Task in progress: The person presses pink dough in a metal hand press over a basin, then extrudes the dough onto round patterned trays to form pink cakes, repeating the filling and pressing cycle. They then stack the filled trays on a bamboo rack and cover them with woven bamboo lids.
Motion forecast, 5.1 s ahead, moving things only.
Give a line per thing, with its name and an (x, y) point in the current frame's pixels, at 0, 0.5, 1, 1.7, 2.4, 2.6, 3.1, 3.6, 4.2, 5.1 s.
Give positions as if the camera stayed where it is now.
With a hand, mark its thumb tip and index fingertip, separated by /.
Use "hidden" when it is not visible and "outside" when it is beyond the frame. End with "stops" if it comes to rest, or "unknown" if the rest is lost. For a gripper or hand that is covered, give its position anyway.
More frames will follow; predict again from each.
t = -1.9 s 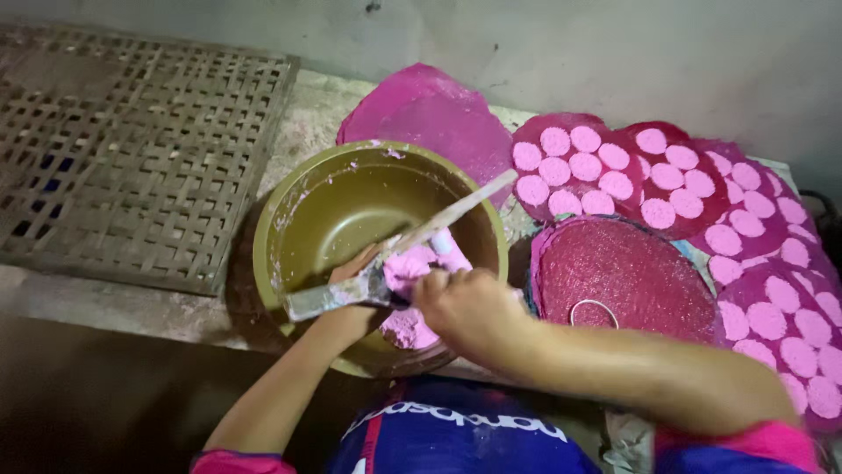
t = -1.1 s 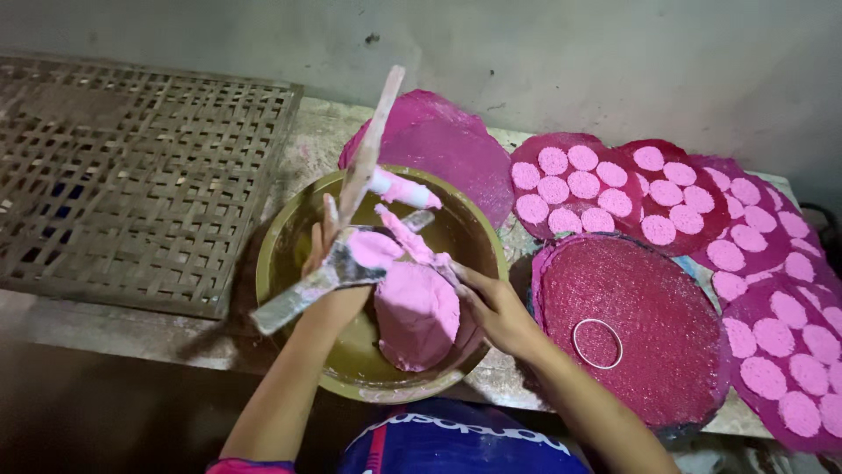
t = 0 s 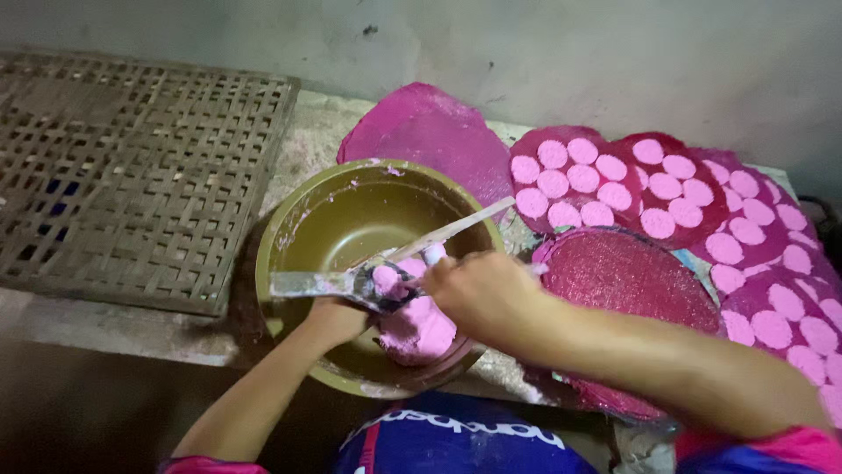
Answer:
metal hand press with brass barrel: (378, 280) (364, 274) (316, 261) (400, 281) (712, 438) (741, 401) outside (812, 380) (756, 347) (741, 336)
thin dough scraping stick: (414, 280) (425, 277) (409, 258) (436, 303) stops
small white ring mold: (587, 332) (587, 332) (587, 332) (587, 332) (587, 332) (587, 332) (618, 344) (637, 371) stops
left hand: (383, 298)/(384, 280) (372, 283)/(365, 243) (344, 267)/(339, 254) (389, 327)/(405, 309) (680, 429)/(660, 395) (728, 425)/(716, 398) (678, 346)/(662, 319) (742, 334)/(716, 308) (673, 290)/(676, 271) (655, 260)/(668, 265)
right hand: (454, 298)/(450, 286) (480, 302)/(468, 285) (444, 287)/(432, 261) (458, 289)/(467, 234) outside/(811, 469) (839, 448)/outside outside/(830, 403) outside/(799, 423) (812, 362)/(792, 412) (787, 356)/(774, 382)

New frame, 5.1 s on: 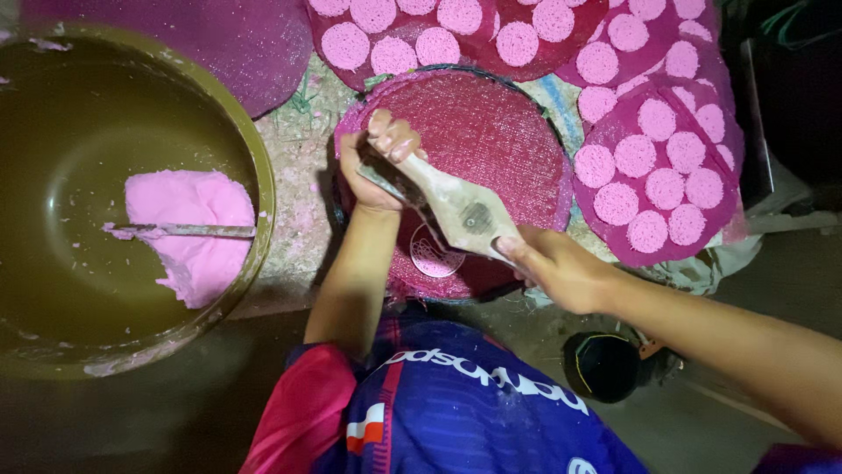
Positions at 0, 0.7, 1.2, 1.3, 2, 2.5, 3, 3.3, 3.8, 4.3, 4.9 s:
metal hand press with brass barrel: (463, 221) (461, 225) (472, 214) (502, 209) (590, 198) (454, 212) (409, 187) (420, 169) (416, 180) (419, 163) (574, 159)
small white ring mold: (437, 250) (437, 250) (437, 250) (437, 250) (414, 202) (404, 203) (404, 203) (404, 203) (404, 203) (404, 203) (414, 203)
left hand: (354, 134)/(372, 138) (359, 140)/(377, 141) (383, 155)/(397, 142) (425, 222)/(425, 187) (422, 237)/(404, 160) (309, 129)/(377, 110) (278, 128)/(306, 140) (300, 113)/(322, 128) (299, 122)/(320, 135) (292, 109)/(317, 122) (418, 241)/(420, 164)
right hand: (504, 240)/(509, 264) (508, 237)/(521, 282) (532, 254)/(502, 260) (582, 261)/(521, 248) (644, 262)/(571, 239) (507, 209)/(498, 259) (441, 190)/(465, 226) (451, 176)/(478, 195) (447, 183)/(474, 212) (448, 173)/(470, 180) (615, 214)/(563, 214)

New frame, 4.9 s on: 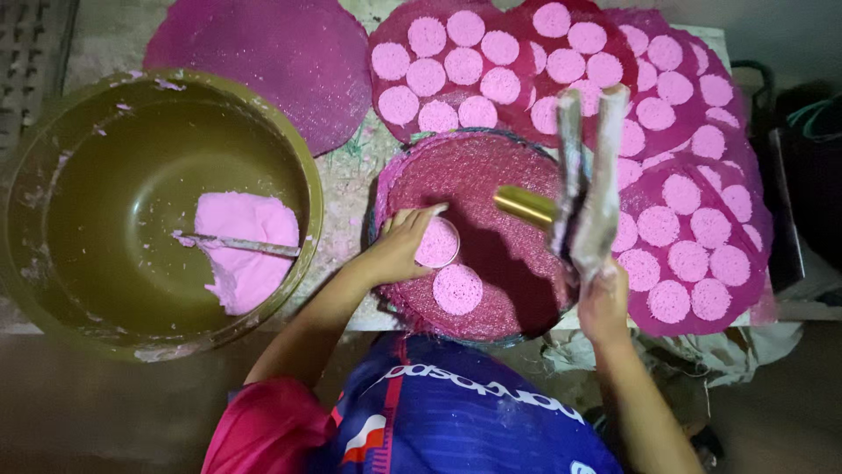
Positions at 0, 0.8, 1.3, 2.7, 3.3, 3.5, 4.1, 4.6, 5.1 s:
metal hand press with brass barrel: (581, 217) (545, 396) (440, 420) (23, 277) outside (29, 296) outside (10, 238) (29, 263)
thin dough scraping stick: (239, 245) (239, 245) (239, 245) hidden (158, 273) (170, 243) (62, 234) (135, 243) (141, 245)
small white ring mold: (434, 242) (424, 184) stops
left hand: (432, 276)/(441, 207) (535, 412)/(552, 375) (409, 418)/(430, 394) (48, 265)/(32, 260) (35, 289)/outside (76, 308)/outside (20, 262)/outside (39, 243)/outside (51, 267)/outside
right hand: (615, 272)/(569, 268) (638, 436)/(659, 390) outside/(550, 436) (153, 273)/(166, 265) (79, 292)/(80, 285) (88, 268)/(93, 251) (66, 293)/(16, 251) (85, 274)/(67, 248) (92, 273)/(96, 260)

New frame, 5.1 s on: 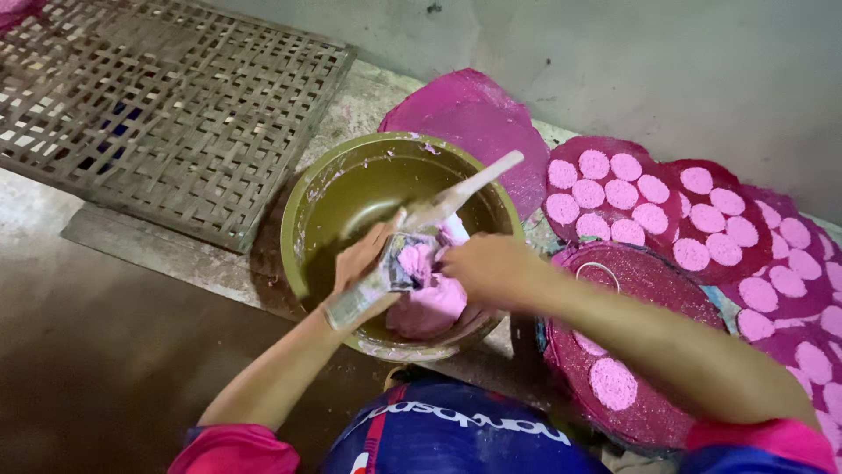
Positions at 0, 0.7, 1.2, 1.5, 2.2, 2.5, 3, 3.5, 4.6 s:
metal hand press with brass barrel: (408, 254) (387, 262) (375, 263) (379, 267) (367, 223) (344, 208) (367, 228) (441, 282) (742, 423)
thin dough scraping stick: (435, 265) (442, 257) (431, 270) (409, 278) (432, 242) (433, 263) (459, 224) hidden (446, 325)
left hand: (410, 262)/(393, 211) (400, 280)/(392, 241) (377, 274)/(373, 231) (377, 287)/(382, 236) (376, 237)/(356, 196) (360, 232)/(361, 209) (355, 266)/(369, 241) (413, 334)/(442, 319) (709, 434)/(709, 384)
right hand: (460, 279)/(446, 268) (484, 262)/(473, 255) (486, 284)/(479, 269) (439, 290)/(437, 268) (450, 261)/(441, 241) (456, 283)/(446, 263) (485, 256)/(476, 235) (525, 253)/(539, 210) outside

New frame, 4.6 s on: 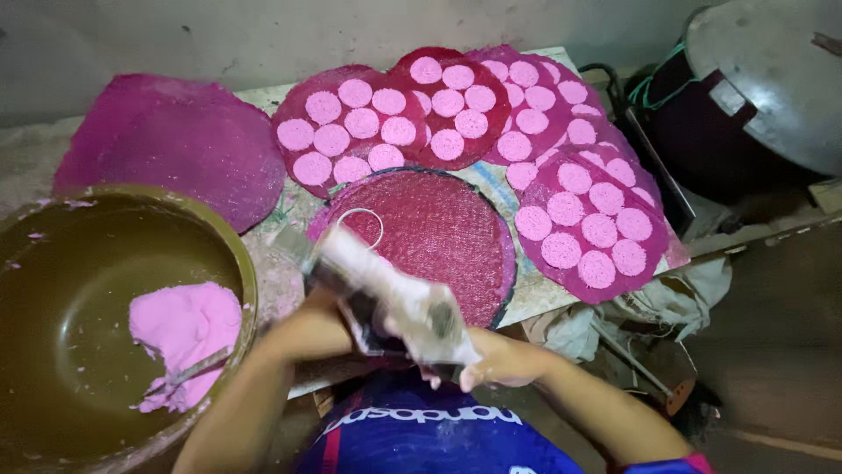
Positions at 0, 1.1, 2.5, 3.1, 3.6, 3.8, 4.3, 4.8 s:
metal hand press with brass barrel: (401, 313) (459, 250) (349, 244) (341, 234) (353, 231) (361, 227) (439, 209) (498, 209)
small white ring mold: (359, 229) (357, 274) hidden (354, 265) (354, 265) (354, 265) (360, 264) (363, 219)
left hand: (388, 338)/(388, 287) (354, 304)/(325, 250) (252, 212)/(272, 214) (250, 191)/(263, 197) (265, 191)/(279, 193) (268, 189)/(281, 192) (367, 290)/(355, 228) (371, 247)/(353, 188)
right hand: (460, 391)/(420, 365) (458, 319)/(445, 287) (381, 243)/(412, 285) (370, 242)/(398, 269) (383, 234)/(413, 267) (392, 235)/(424, 263) (480, 231)/(450, 244) (532, 238)/(488, 243)

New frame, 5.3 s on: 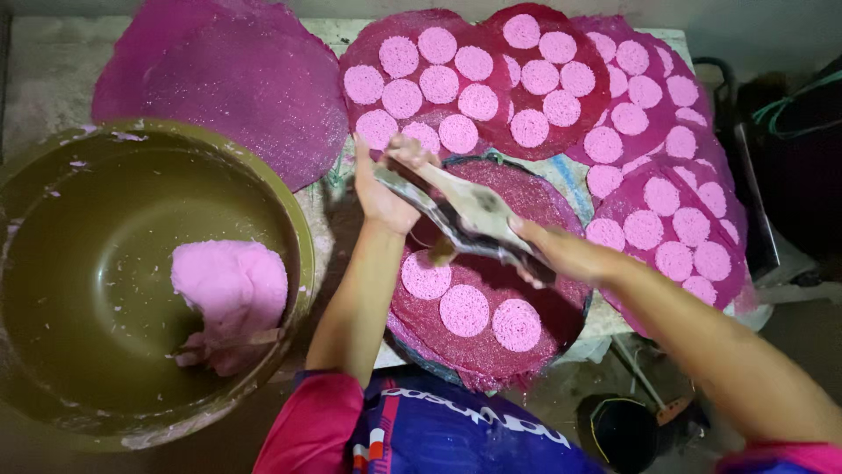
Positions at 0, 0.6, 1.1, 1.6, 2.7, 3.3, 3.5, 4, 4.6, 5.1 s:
metal hand press with brass barrel: (471, 221) (456, 196) (437, 200) (453, 187) (606, 218) (548, 346) outside outside outside outside
small white ring mold: (432, 224) (432, 224) (432, 224) (432, 224) (436, 223) (470, 184) stops
left hand: (354, 137)/(395, 151) (343, 138)/(373, 157) (326, 134)/(359, 155) (338, 124)/(369, 143) (458, 249)/(428, 190) (549, 400)/(589, 332) outside/(520, 468) outside/(186, 469) outside outside
right hand: (518, 220)/(518, 267) (486, 203)/(512, 235) (471, 206)/(484, 229) (482, 196)/(502, 217) (617, 263)/(588, 274) (597, 419)/(613, 380) outside/(578, 444) outside (188, 342)/(183, 324) (223, 364)/(234, 352)

